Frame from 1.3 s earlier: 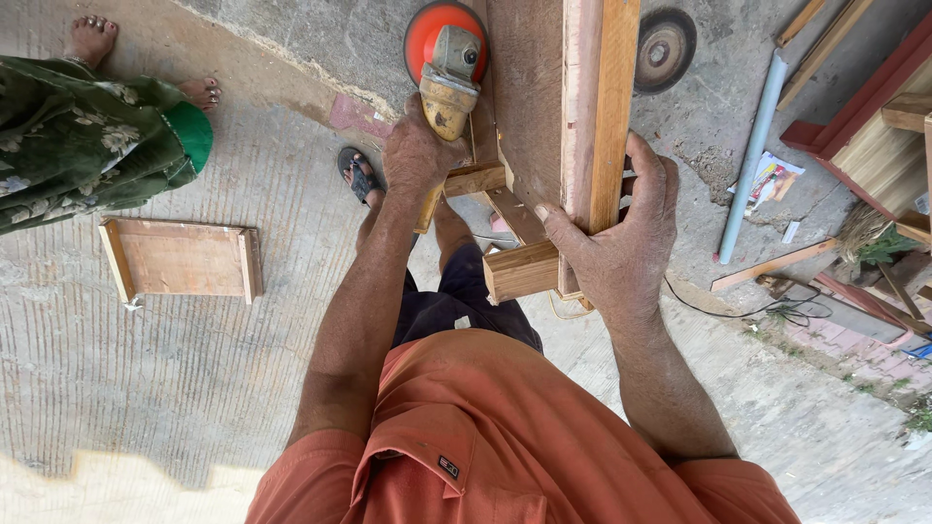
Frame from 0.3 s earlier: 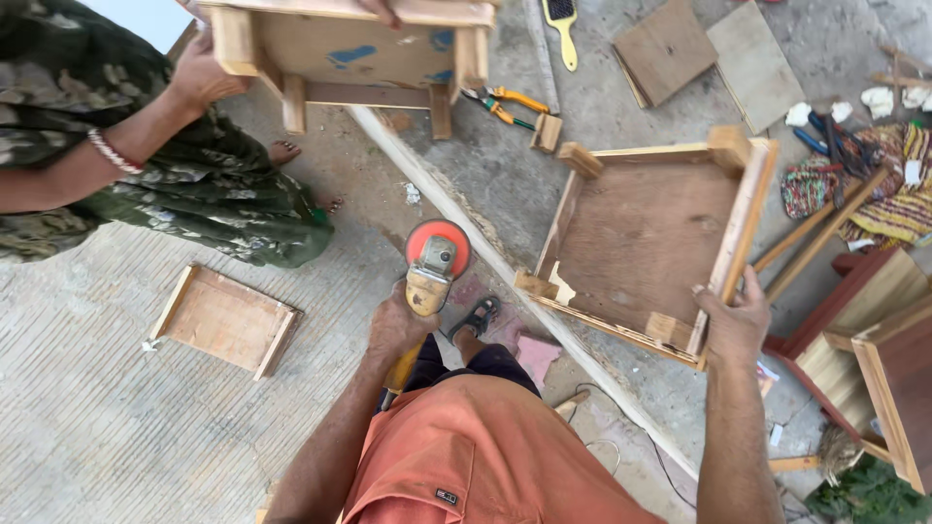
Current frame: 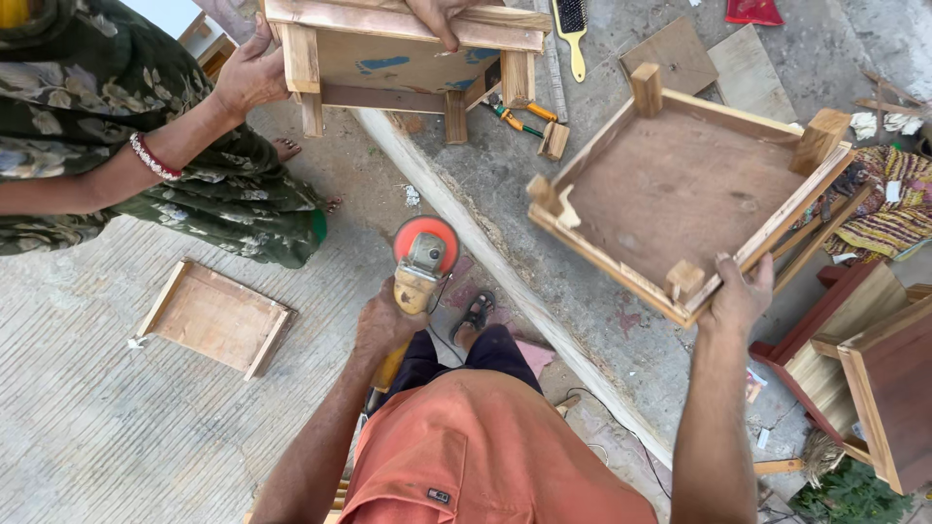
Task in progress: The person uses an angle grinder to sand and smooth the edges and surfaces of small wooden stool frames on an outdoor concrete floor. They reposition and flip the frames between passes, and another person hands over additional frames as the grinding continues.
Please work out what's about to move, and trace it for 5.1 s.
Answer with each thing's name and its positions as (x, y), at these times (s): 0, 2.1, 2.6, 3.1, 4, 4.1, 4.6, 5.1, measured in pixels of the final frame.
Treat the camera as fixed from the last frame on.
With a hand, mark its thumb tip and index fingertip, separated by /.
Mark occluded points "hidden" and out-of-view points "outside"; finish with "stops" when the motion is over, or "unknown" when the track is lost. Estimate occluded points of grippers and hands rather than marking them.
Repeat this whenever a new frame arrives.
yellow angle grinder with orange disc: (417, 281) (428, 313) (424, 312) (431, 321) (504, 304) (507, 302) stops
wooden stool with reddish-brown panel: (687, 196) (395, 104) (395, 104) hidden hidden hidden hidden hidden
wooden stool with blue paint marks: (400, 58) hidden hidden (536, 134) (625, 310) stops
left hand: (426, 317)/(398, 281) (435, 352)/(406, 316) (432, 353)/(403, 312) (429, 359)/(411, 316) (506, 336)/(490, 300) (512, 332)/(493, 296) (516, 333)/(493, 295) (520, 334)/(495, 297)

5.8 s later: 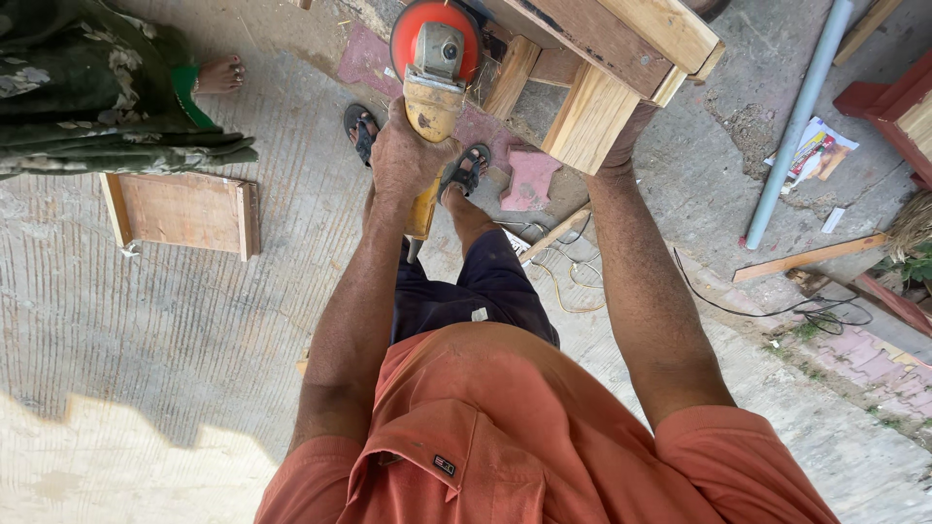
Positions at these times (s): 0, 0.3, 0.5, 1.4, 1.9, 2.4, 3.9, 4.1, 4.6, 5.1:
yellow angle grinder with orange disc: (434, 99) (434, 99) (437, 102) (435, 98) (434, 95) (434, 97) (395, 69) stops
wooden stool with blue paint marks: (590, 44) (583, 42) (585, 42) (575, 33) (577, 30) (557, 21) hidden hidden hidden hidden
left hand: (456, 146)/(411, 104) (456, 148)/(410, 105) (459, 149)/(411, 105) (460, 146)/(408, 102) (459, 142)/(409, 102) (459, 142)/(415, 109) (428, 113)/(368, 74) (430, 115)/(369, 75) (426, 114)/(374, 79) (429, 115)/(369, 73)
right hand: (624, 87)/(653, 40) (650, 85)/(655, 38) (644, 82)/(652, 36) (644, 80)/(645, 41) (643, 84)/(647, 39) (620, 81)/(656, 36) unknown

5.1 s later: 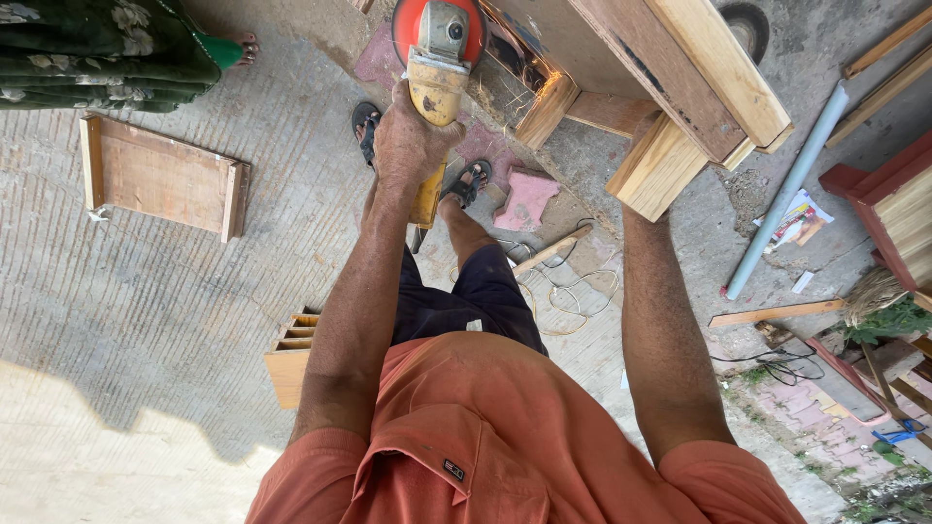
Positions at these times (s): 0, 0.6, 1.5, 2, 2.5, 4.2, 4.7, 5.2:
yellow angle grinder with orange disc: (437, 82) (435, 78) (441, 74) (445, 72) (427, 146) (414, 198) (413, 210) (443, 228)
wooden stool with blue paint marks: hidden hidden hidden (610, 15) outside outside hidden hidden
left hand: (460, 133)/(408, 82) (461, 127)/(408, 83) (464, 127)/(415, 79) (467, 128)/(423, 81) (448, 189)/(407, 146) (420, 249)/(395, 187) (419, 257)/(395, 200) (442, 278)/(423, 214)

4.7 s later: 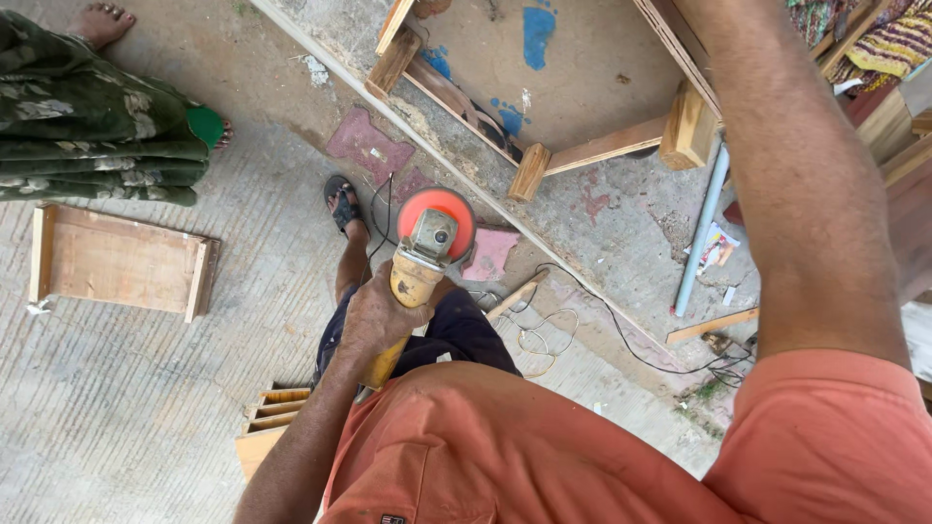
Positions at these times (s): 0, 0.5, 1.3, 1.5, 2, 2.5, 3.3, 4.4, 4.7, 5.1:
yellow angle grinder with orange disc: (418, 271) (446, 284) (456, 196) (455, 191) (455, 186) (453, 186) (447, 198) (416, 259) (409, 266) (443, 249)
wooden stool with blue paint marks: hidden hidden (547, 193) (539, 193) (527, 186) (530, 185) (525, 176) (659, 134) (660, 159) (613, 223)
left hand: (428, 312)/(399, 264) (451, 328)/(426, 273) (466, 236)/(436, 196) (464, 231)/(434, 191) (466, 226)/(436, 186) (464, 223)/(437, 187) (458, 238)/(425, 200) (428, 300)/(397, 262) (421, 307)/(389, 265) (447, 290)/(422, 246)

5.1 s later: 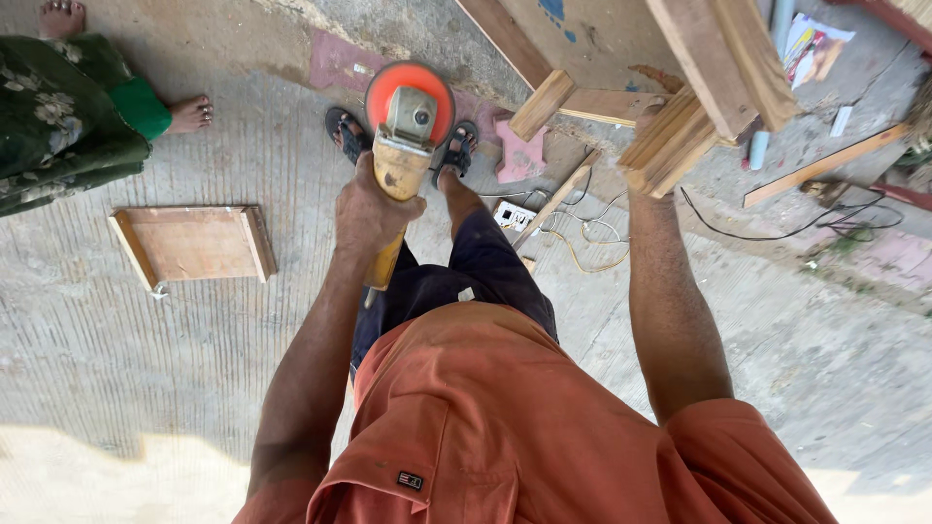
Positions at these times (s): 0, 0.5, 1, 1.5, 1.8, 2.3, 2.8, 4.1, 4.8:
yellow angle grinder with orange disc: (402, 157) (456, 107) (465, 105) (464, 102) (463, 102) (466, 103) (467, 105) (443, 99) (437, 71)
wooden stool with blue paint marks: (641, 51) (620, 89) (604, 90) (595, 82) (593, 78) (591, 76) (585, 72) (593, 55) (615, 54)
left hand: (419, 204)/(379, 160) (472, 157)/(434, 106) (481, 154)/(443, 105) (480, 151)/(444, 104) (479, 151)/(440, 108) (483, 152)/(442, 109) (484, 157)/(440, 106) (465, 148)/(419, 110) (463, 120)/(415, 76)
right hand: (668, 101)/(710, 80) (659, 148)/(650, 115) (658, 150)/(629, 119) (611, 151)/(631, 119) (655, 144)/(625, 107) (661, 146)/(625, 108) (602, 166)/(616, 124) (682, 146)/(655, 107) (691, 143)/(668, 115)

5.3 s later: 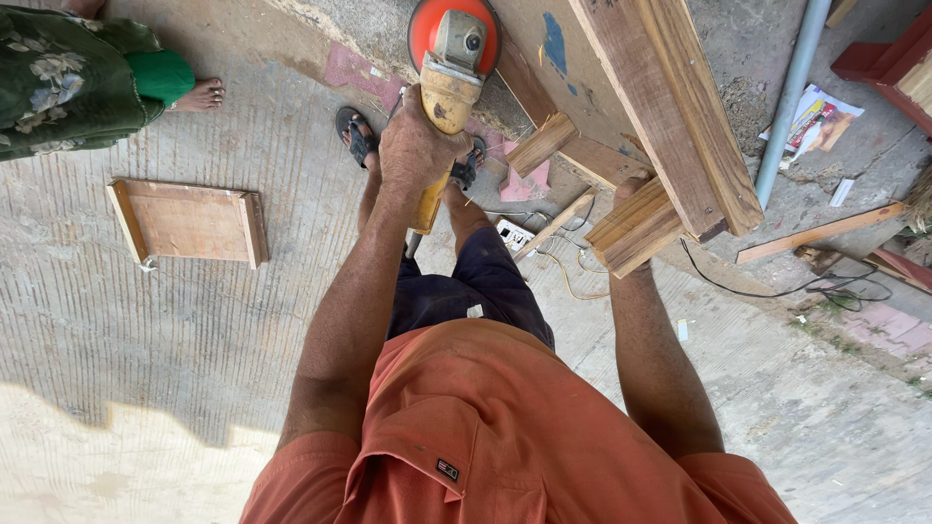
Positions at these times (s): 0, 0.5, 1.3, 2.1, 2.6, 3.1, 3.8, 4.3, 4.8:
yellow angle grinder with orange disc: (450, 90) (450, 92) (449, 100) (408, 186) (402, 201) (378, 213) (404, 220) (416, 220) (418, 217)
wooden stool with blue paint marks: (623, 90) (615, 92) (619, 70) (631, 90) hidden hidden (756, 67) (761, 56) outside
left hand: (468, 144)/(426, 95) (470, 146)/(425, 93) (468, 152)/(425, 109) (419, 236)/(387, 185) (405, 251)/(381, 193) (387, 261)/(358, 205) (406, 265)/(383, 211) (420, 268)/(396, 209) (420, 266)/(396, 206)
right hand: (680, 193)/(663, 172) (668, 187)/(654, 176) (624, 173)/(670, 159) (666, 104)/outside unknown

